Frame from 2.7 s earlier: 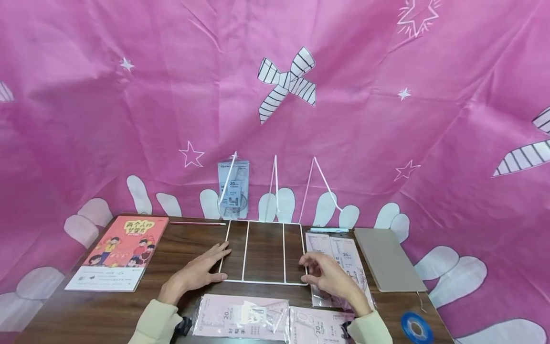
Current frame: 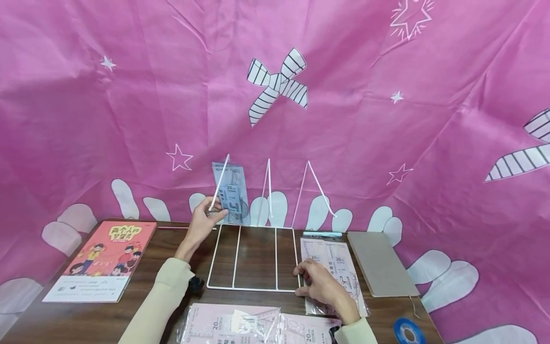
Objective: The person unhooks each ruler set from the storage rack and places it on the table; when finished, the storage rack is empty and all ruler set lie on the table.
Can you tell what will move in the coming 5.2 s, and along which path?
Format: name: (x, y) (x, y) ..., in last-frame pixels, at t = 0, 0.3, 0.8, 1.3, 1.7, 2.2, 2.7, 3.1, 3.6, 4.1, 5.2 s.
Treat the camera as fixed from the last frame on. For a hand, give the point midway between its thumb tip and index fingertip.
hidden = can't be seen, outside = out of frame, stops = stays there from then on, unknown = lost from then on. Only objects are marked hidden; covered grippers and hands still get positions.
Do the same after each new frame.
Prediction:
blue ruler set packet: (231, 195) (227, 197) (226, 205) (223, 214) (221, 220) (219, 228) (216, 238) (213, 248) (209, 255) (202, 256) (152, 269)
left hand: (228, 208) (229, 208) (226, 212) (223, 223) (221, 229) (219, 236) (216, 244) (213, 251) (210, 258) (204, 257) (152, 267)

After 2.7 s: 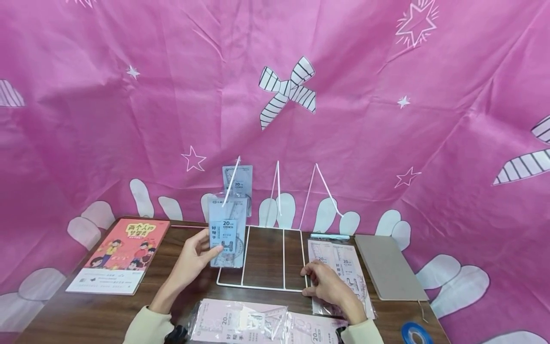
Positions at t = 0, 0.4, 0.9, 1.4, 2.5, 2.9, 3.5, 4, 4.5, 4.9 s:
blue ruler set packet: (228, 233) (225, 242) (222, 247) (217, 247) (169, 260) (165, 265) (169, 265) (174, 262) stops
left hand: (226, 241) (224, 248) (221, 254) (215, 253) (166, 262) (161, 268) (158, 265) (164, 258) (208, 229) (227, 212)

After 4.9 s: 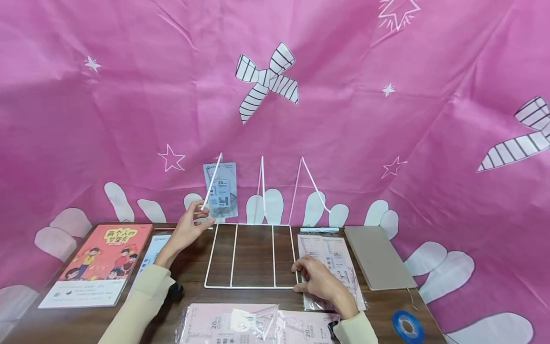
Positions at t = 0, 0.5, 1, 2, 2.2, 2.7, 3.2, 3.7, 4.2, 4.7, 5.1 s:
blue ruler set packet: (221, 190) (222, 190) (221, 194) (217, 208) (215, 212) (213, 221) (211, 228) (209, 234) (208, 239) (207, 242) (205, 245)
left hand: (212, 212) (220, 206) (219, 211) (214, 226) (212, 230) (208, 239) (207, 245) (205, 252) (203, 259) (200, 261) (198, 263)

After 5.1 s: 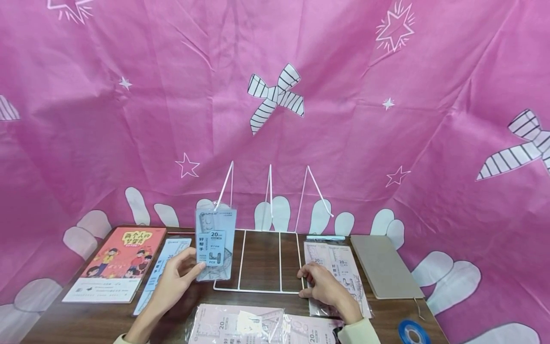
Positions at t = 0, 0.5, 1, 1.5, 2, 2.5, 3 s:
blue ruler set packet: (216, 245) (214, 248) (209, 252) (210, 256) (192, 253) (194, 265) (194, 271)
left hand: (209, 262) (207, 267) (198, 270) (197, 274) (186, 273) (188, 278) (186, 281)

